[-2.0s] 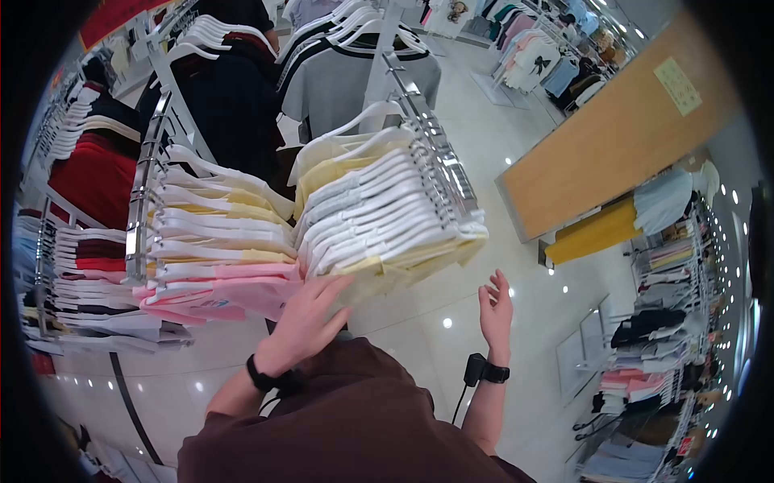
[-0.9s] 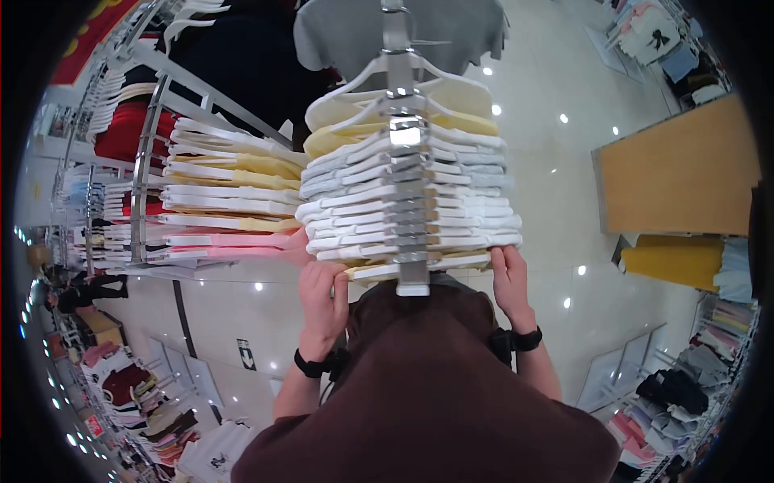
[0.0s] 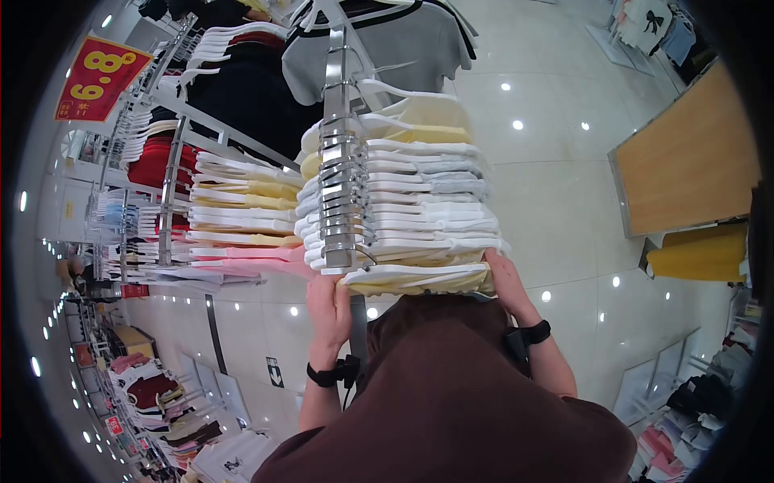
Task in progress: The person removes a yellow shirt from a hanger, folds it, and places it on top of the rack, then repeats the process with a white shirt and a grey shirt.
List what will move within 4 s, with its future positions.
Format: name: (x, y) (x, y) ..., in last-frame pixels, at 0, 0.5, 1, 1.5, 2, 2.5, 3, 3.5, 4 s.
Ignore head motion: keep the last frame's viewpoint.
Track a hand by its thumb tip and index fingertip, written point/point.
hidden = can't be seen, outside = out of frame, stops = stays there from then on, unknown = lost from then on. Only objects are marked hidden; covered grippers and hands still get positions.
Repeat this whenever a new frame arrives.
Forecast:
pale yellow shirt: (417, 280) (424, 290) (423, 297) (431, 292) (455, 297) (484, 299) (485, 303) (480, 296) (455, 309)
white plastic hanger: (399, 272) (415, 260) (425, 257) (382, 264) stops
left hand: (339, 284)/(341, 278) (359, 299)/(360, 291) (378, 313)/(376, 302) (380, 306)/(393, 310) (453, 321)/(455, 301) (467, 333)/(474, 314) (463, 324)/(475, 316) (429, 296)/(444, 279) (407, 317)/(415, 306)
right hand: (489, 248)/(472, 266) (459, 276)/(461, 284) (459, 287)/(453, 282) (474, 288)/(465, 300) (461, 305)/(444, 316) (485, 349)/(466, 322) (499, 351)/(484, 312) (502, 313)/(492, 305) (480, 336)/(472, 332)

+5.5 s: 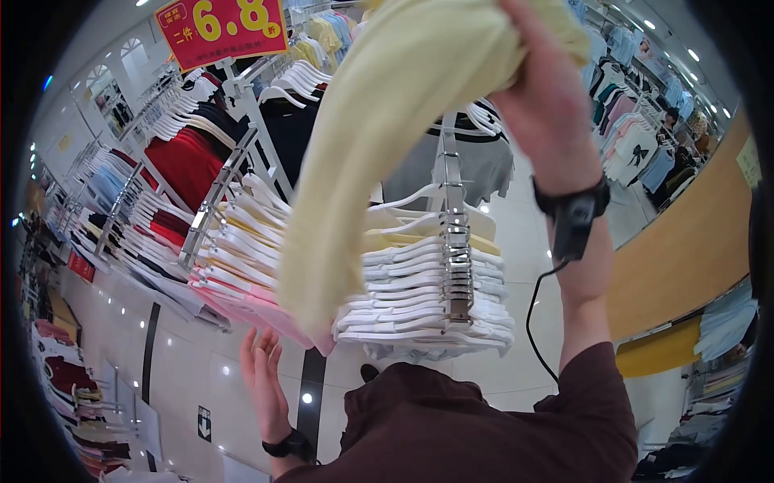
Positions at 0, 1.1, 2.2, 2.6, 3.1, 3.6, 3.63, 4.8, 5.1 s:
pale yellow shirt: (381, 109) (445, 148) (450, 160) (450, 150) (443, 162) (434, 169) (434, 169) (440, 165) (440, 165)
left hand: (257, 347)/(253, 327) (343, 346)/(348, 331) (347, 346)/(351, 330) (344, 340)/(347, 326) (336, 335)/(337, 321) (366, 328)/(366, 308) (366, 326)/(365, 306) (370, 331)/(364, 313) (358, 331)/(355, 325)
right hand: (518, 5)/outside (463, 134)/(464, 126) (484, 152)/(475, 151) (489, 144)/(481, 137) (498, 168)/(497, 172) (430, 136)/(459, 139) (430, 135)/(458, 139) (511, 292)/(512, 274) (507, 339)/(510, 339)

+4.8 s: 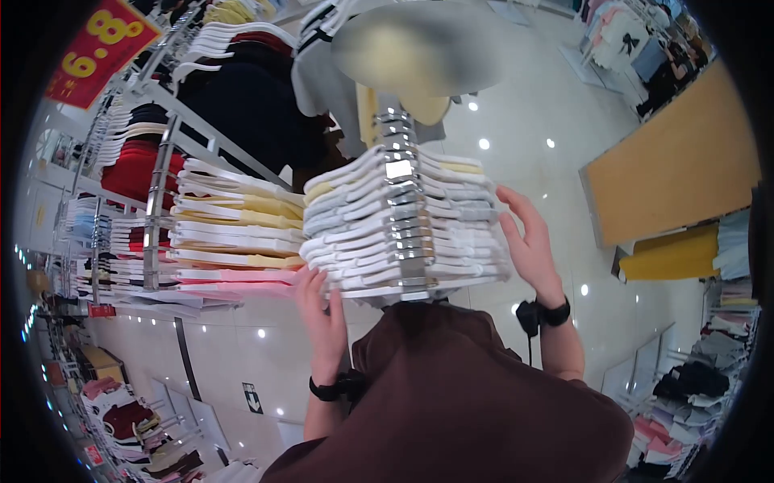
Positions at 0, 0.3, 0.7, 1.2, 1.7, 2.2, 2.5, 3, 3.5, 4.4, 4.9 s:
white shirt: hidden (456, 286) (454, 285) (451, 294) (419, 302) (422, 308) (412, 304) (407, 316) (349, 324) (328, 375) (333, 354)
white plastic hanger: (411, 287) (419, 289) (426, 299) (419, 302) (411, 299) (384, 299) stops
left hand: (341, 291)/(329, 273) (330, 293)/(327, 286) (335, 311)/(327, 293) (326, 300)/(317, 291) (328, 295)/(334, 294) (335, 296)/(336, 294) (329, 291)/(328, 293) (315, 293)/(320, 300) (333, 335)/(333, 342) (278, 418)/(284, 415) (279, 382)/(276, 377)
right hand: (497, 219)/(496, 194) (504, 271)/(509, 269) (498, 277)/(493, 278) (496, 276)/(482, 284) (497, 263)/(478, 257) (479, 274)/(467, 269) (458, 270)/(452, 263) (452, 305)/(439, 305) (414, 341)/(410, 335) (385, 359)/(366, 343) (386, 321)/(371, 309)

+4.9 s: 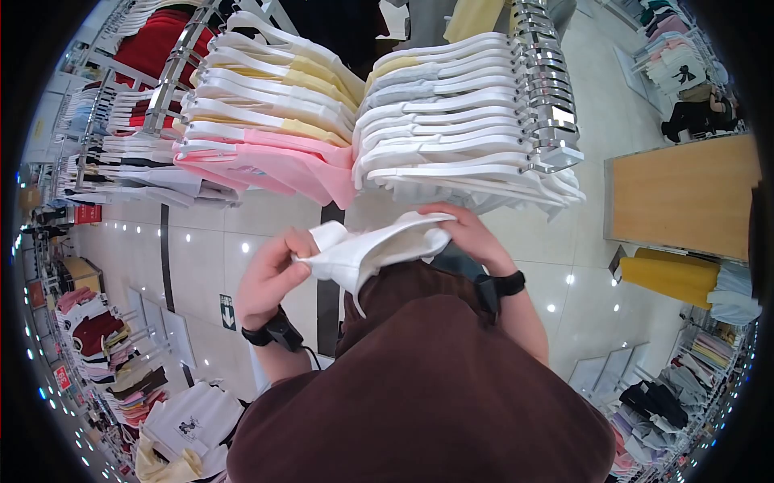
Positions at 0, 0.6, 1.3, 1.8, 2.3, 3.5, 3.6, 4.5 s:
white shirt: (375, 249) (402, 233) (423, 217) (430, 215) (414, 257) (430, 235) (430, 234) (413, 208)
left hand: (309, 270)/(301, 264) (331, 227)/(330, 229) (355, 231)/(350, 220) (380, 222)/(376, 220) (360, 328)/(364, 316) (414, 242)/(411, 234) (424, 248)/(425, 235) (411, 221)/(408, 210)
right hand: (436, 224)/(421, 207) (484, 236)/(483, 224) (505, 212)/(505, 209) (493, 212)/(491, 210) (482, 317)/(476, 312) (455, 262)/(448, 253) (446, 254)/(440, 255) (432, 233)/(419, 225)

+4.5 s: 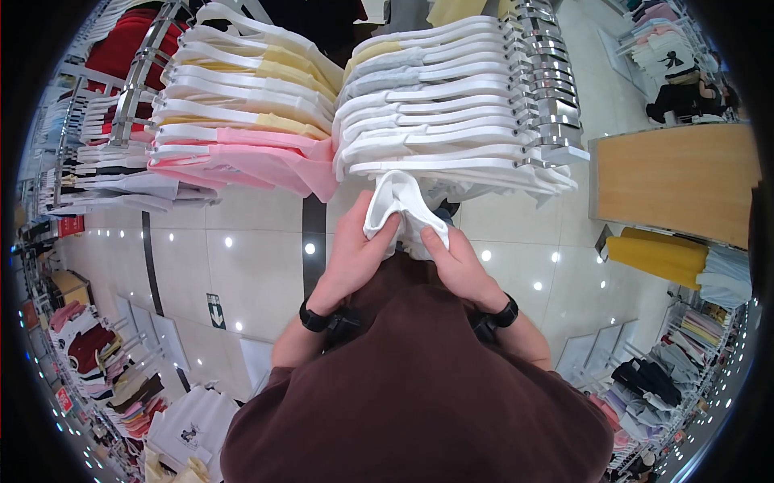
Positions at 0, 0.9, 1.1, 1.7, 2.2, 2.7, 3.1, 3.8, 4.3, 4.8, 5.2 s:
white shirt: (403, 208) (394, 253) (399, 232) (367, 253) (316, 114) outside outside outside stops
white plastic hanger: (478, 164) (478, 164) (478, 164) (478, 164) (478, 164) (478, 164) (478, 164) (478, 164) (481, 182) (483, 185) (478, 191)
left hand: (400, 219)/(395, 206) (386, 261)/(385, 219) (387, 250)/(392, 232) (380, 263)/(363, 223) (334, 390)/(191, 254) (246, 261)/(220, 226) (338, 234)/(331, 200) (389, 181)/(384, 150) (368, 175)/(369, 156) (388, 182)/(389, 177) (368, 173)/(369, 165)
right hand: (422, 229)/(407, 220) (422, 262)/(396, 247) (423, 239)/(408, 216) (374, 267)/(354, 199) (283, 202)/(214, 115) unknown

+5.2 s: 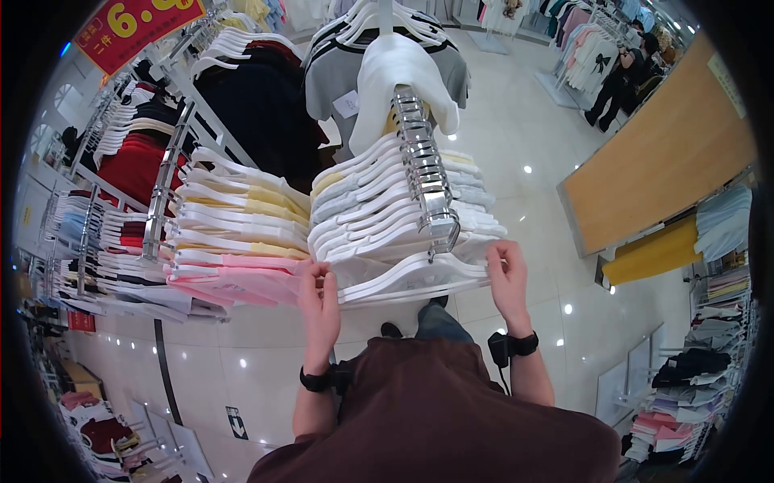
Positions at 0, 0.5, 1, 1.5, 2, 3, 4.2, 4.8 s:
white shirt: (411, 268) (411, 268) (421, 279) (421, 282) (425, 293) (416, 322) (403, 301) (412, 298)
white plastic hanger: (423, 273) (424, 259) (425, 264) (416, 251) stops
left hand: (333, 278)/(334, 272) (333, 274)/(331, 262) (349, 264)/(349, 258) (335, 268)/(336, 261) (362, 262)/(362, 259) (340, 338)/(348, 333) (386, 348)/(392, 302) (360, 343)/(359, 310)
right hand: (486, 254)/(486, 251) (492, 244)/(493, 241) (495, 240)/(480, 241) (485, 251)/(472, 248) (452, 278)/(447, 277) (442, 304)/(443, 311) (388, 342)/(381, 319) (402, 296)/(389, 298)

